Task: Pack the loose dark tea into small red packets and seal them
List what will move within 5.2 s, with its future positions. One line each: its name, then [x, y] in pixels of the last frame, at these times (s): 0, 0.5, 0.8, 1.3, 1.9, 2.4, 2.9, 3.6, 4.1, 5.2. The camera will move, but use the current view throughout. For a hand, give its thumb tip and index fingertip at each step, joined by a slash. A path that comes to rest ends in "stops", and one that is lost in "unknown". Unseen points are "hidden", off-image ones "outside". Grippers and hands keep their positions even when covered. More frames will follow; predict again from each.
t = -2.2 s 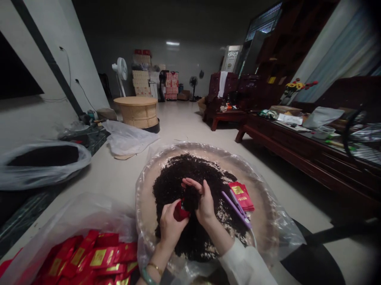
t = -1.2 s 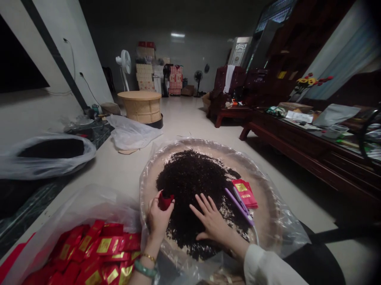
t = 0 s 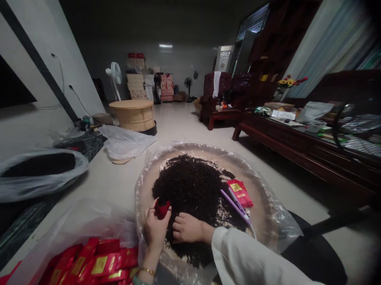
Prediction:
red tea packet with gold label: [162, 209] [179, 208] [185, 206] [183, 204] [183, 210] [183, 211] [185, 213] [190, 209] [193, 213] [185, 209]
left hand: [167, 206]/[156, 199] [183, 208]/[177, 196] [187, 209]/[183, 194] [184, 208]/[179, 193] [188, 208]/[177, 194] [186, 211]/[177, 194] [189, 212]/[176, 194] [192, 219]/[185, 199] [196, 226]/[189, 200] [191, 214]/[179, 198]
right hand: [172, 245]/[178, 235] [207, 173]/[201, 181] [202, 173]/[196, 176] [182, 207]/[180, 193] [187, 202]/[181, 195] [197, 198]/[191, 197] [185, 200]/[183, 203] [193, 196]/[194, 206] [194, 214]/[193, 212] [183, 211]/[183, 205]

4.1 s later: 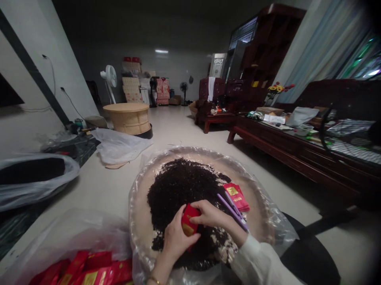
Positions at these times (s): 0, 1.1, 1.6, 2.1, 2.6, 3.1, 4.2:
red tea packet with gold label: [190, 220] [182, 216] [188, 223] [188, 235] [190, 235] [187, 229] [188, 241]
left hand: [193, 233]/[186, 206] [188, 221]/[176, 204] [194, 234]/[190, 218] [196, 233]/[193, 223] [197, 235]/[194, 223] [194, 229]/[189, 216] [192, 218]/[195, 225]
right hand: [191, 221]/[190, 219] [180, 219]/[180, 212] [189, 216]/[191, 220] [190, 227]/[190, 227] [195, 229]/[192, 225] [195, 207]/[194, 203] [179, 211]/[188, 216]

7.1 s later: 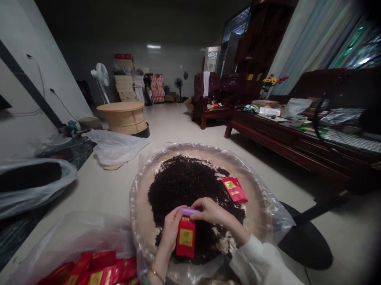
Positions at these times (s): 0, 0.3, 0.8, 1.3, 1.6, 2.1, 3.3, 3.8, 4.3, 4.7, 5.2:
red tea packet with gold label: [234, 190] [234, 190] [234, 190] [234, 190] [234, 190] [234, 190] [234, 190] [232, 187] [230, 184] [189, 221] [183, 209]
purple heat sealing iron: [196, 212] [196, 213] [196, 211] [196, 209] [196, 209] [225, 202] hidden [230, 210] stops
left hand: [183, 209]/[187, 208] [185, 211]/[188, 207] [198, 227]/[193, 219] [187, 212]/[192, 217] [183, 209]/[194, 217] [184, 208]/[191, 214] [167, 203]/[174, 203] [174, 206]/[177, 205] [171, 205]/[174, 205] [193, 222]/[187, 208] [183, 211]/[180, 208]
right hand: [191, 218]/[188, 213] [188, 216]/[187, 213] [189, 212]/[189, 209] [189, 210]/[189, 210] [190, 212]/[189, 211] [218, 200]/[222, 200] [200, 183]/[200, 177] unknown

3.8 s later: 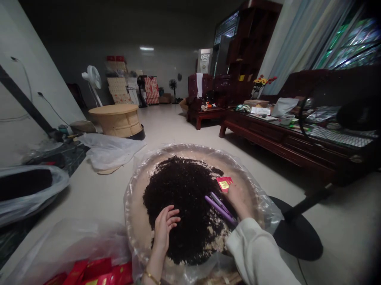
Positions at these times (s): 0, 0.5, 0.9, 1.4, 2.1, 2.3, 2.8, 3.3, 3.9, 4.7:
red tea packet with gold label: [226, 186] [224, 183] [184, 222] [178, 210] [180, 212] [180, 211] [179, 214] [184, 216] [184, 220] [173, 214]
left hand: [170, 207]/[172, 207] [166, 207]/[169, 207] [188, 222]/[182, 209] [178, 212]/[176, 209] [180, 214]/[178, 209] [177, 211]/[177, 207] [168, 208]/[171, 207] [169, 207]/[177, 210] [168, 206]/[174, 203] [176, 215]/[171, 204]

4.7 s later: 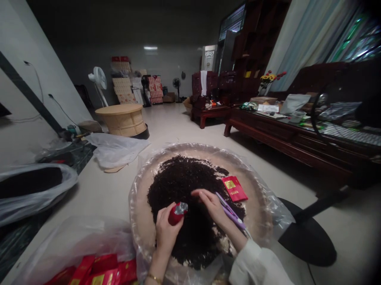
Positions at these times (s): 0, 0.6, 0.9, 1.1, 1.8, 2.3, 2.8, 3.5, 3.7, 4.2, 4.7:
red tea packet with gold label: [177, 214] [168, 214] [162, 214] [160, 215] [162, 214] [161, 214] [166, 214] [180, 215] [180, 215] [177, 216] [174, 215]
left hand: [179, 215]/[175, 204] [175, 212]/[162, 204] [170, 211]/[156, 206] [168, 211]/[154, 208] [169, 211]/[155, 207] [167, 211]/[154, 208] [172, 212]/[159, 206] [183, 217]/[177, 206] [183, 217]/[177, 205] [182, 217]/[174, 205] [179, 214]/[170, 203]
right hand: [199, 193]/[189, 193] [175, 213]/[175, 189] [174, 241]/[167, 211] [172, 245]/[164, 214] [170, 248]/[170, 237] [170, 234]/[175, 228] [193, 181]/[193, 188] [203, 181]/[196, 179] [200, 179]/[191, 180] [192, 184]/[176, 186] [191, 186]/[184, 187]

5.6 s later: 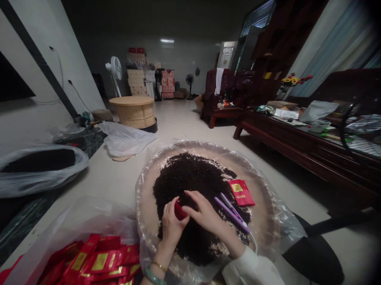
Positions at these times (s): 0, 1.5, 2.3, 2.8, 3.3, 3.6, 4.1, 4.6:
red tea packet with gold label: [180, 210] [193, 218] [193, 223] [189, 232] [184, 221] [184, 222] [185, 227] [186, 229]
purple heat sealing iron: [232, 212] [232, 212] [232, 212] [232, 212] [226, 206] [227, 202] [197, 207] [197, 207]
left hand: [183, 212]/[178, 198] [198, 224]/[195, 211] [198, 225]/[195, 221] [199, 225]/[196, 217] [192, 216]/[190, 212] [193, 218]/[191, 213] [196, 222]/[191, 218] [187, 209]/[192, 214]
right hand: [182, 208]/[181, 193] [191, 210]/[192, 215] [188, 210]/[191, 206] [185, 205]/[190, 213] [225, 210]/[224, 199] [223, 206]/[223, 197] [195, 213]/[190, 206] [196, 210]/[190, 206]

